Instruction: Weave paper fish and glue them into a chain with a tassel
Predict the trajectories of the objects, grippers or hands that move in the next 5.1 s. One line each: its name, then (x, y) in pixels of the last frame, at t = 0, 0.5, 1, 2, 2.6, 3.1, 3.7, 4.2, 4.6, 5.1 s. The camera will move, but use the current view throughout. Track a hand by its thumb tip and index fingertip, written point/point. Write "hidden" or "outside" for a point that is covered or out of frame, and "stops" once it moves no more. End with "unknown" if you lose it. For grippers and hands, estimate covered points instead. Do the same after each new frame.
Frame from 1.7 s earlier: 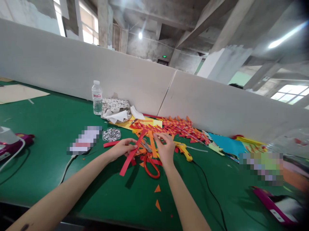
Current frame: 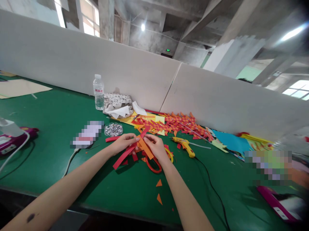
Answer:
folded orange paper strip: (146, 148) (146, 148) (143, 144) (140, 145) (139, 145) (138, 147) (146, 148) (140, 144) (143, 140) (141, 142)
right hand: (145, 137)/(143, 138) (143, 139)/(142, 140) (144, 136)/(143, 137) (143, 140)/(142, 140) (143, 138)/(142, 141) (143, 142)/(142, 144) (155, 135)/(153, 138) (142, 138)/(140, 139) (146, 137)/(145, 136) (143, 138)/(143, 141)

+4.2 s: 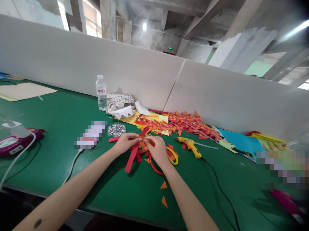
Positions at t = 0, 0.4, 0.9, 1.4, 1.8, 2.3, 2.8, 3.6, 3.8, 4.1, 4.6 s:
folded red paper strip: (136, 149) (138, 146) (139, 146) (142, 136) (151, 133) (151, 131) (150, 131) (137, 119) (137, 120) (131, 117) (123, 114)
folded orange paper strip: (144, 144) (146, 141) (144, 143) (156, 141) (149, 148) (145, 146) (144, 145) (142, 134) (142, 135) (132, 126) (118, 127)
folded orange paper strip: hidden hidden hidden (138, 158) (138, 158) (138, 158) (138, 158) (138, 148) (138, 147) (144, 137) (164, 129)
left hand: (143, 140)/(143, 140) (142, 139)/(142, 138) (143, 141)/(143, 139) (135, 135)/(129, 124) (142, 142)/(144, 139) (143, 141)/(141, 140) (143, 141)/(141, 137) (134, 130)/(131, 129) (134, 130)/(131, 130) (127, 124)/(126, 125) (122, 123)/(124, 124)
right hand: (145, 139)/(144, 139) (149, 137)/(148, 137) (146, 139)/(146, 141) (158, 131)/(159, 134) (147, 137)/(148, 139) (144, 138)/(145, 139) (143, 140)/(142, 141) (140, 147)/(143, 146) (145, 142)/(145, 146) (155, 134)/(156, 134) (159, 132)/(160, 135)

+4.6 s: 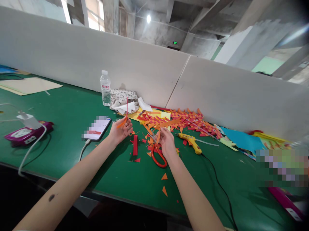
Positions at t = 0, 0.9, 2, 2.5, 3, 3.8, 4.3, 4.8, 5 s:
folded red paper strip: (127, 109) (158, 144) (144, 115) (153, 125) (170, 132) (162, 133) (157, 133) (153, 128) (151, 127)
folded orange paper strip: (123, 122) (143, 155) (144, 134) (140, 140) (155, 143) (151, 147) (152, 148) (147, 143) (146, 142)
folded orange paper strip: (167, 124) (159, 129) (161, 123) (152, 134) (159, 129) (153, 129) (153, 132) (167, 124) (175, 124)
left hand: (126, 118)/(128, 119) (145, 143)/(144, 142) (137, 124)/(136, 126) (143, 129)/(142, 131) (143, 130)/(144, 129) (146, 137)/(143, 120) (147, 137)/(147, 135) (146, 133)/(143, 132) (144, 131)/(142, 131)
right hand: (161, 128)/(163, 130) (159, 128)/(160, 130) (157, 130)/(159, 132) (157, 130)/(152, 130) (159, 129)/(158, 130) (152, 132)/(150, 134) (152, 133)/(151, 139) (161, 128)/(159, 126) (168, 127)/(174, 121)

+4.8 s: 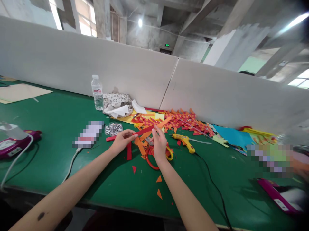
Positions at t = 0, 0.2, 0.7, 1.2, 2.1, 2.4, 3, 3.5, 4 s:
folded orange paper strip: (141, 146) (140, 145) (139, 150) (135, 144) (135, 146) (136, 146) (133, 144) stops
folded orange paper strip: (158, 126) (166, 126) (166, 125) (163, 135) (152, 140) (154, 131) (155, 139) (152, 138) (152, 139)
left hand: (138, 136)/(136, 136) (137, 135)/(135, 134) (139, 137)/(139, 134) (134, 132)/(135, 129) (134, 131)/(133, 133) (134, 131)/(134, 131) stops
right hand: (153, 131)/(152, 128) (160, 129)/(167, 122) (163, 130)/(167, 122) (168, 129)/(161, 131) (156, 129)/(156, 127) (158, 130)/(159, 126) (160, 128)/(162, 124) (157, 129)/(158, 124) (157, 129)/(159, 124)

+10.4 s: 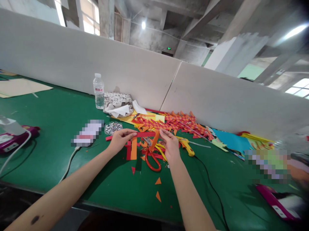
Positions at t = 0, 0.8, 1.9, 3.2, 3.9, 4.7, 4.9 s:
folded red paper strip: (146, 134) (144, 136) (150, 136) (128, 114) (114, 107) (118, 108) (118, 108)
folded orange paper strip: (134, 149) (135, 149) (139, 151) (131, 131) (119, 126) (122, 128) (122, 128)
folded orange paper strip: (155, 141) (150, 143) (144, 148) (135, 130) (124, 126) (127, 128) (127, 127)
loose red paper strip: (128, 151) (128, 151) (128, 151) (129, 147) (135, 145) stops
left hand: (136, 134)/(136, 133) (137, 136)/(138, 134) (139, 136)/(138, 137) (123, 123)/(122, 123) (113, 117)/(115, 117) (116, 119)/(117, 118) (116, 119)/(117, 118)
right hand: (160, 131)/(161, 129) (153, 132)/(154, 130) (143, 137)/(150, 129) (127, 152)/(131, 143) (162, 134)/(161, 135) (143, 132)/(141, 131) (143, 128)/(143, 129)

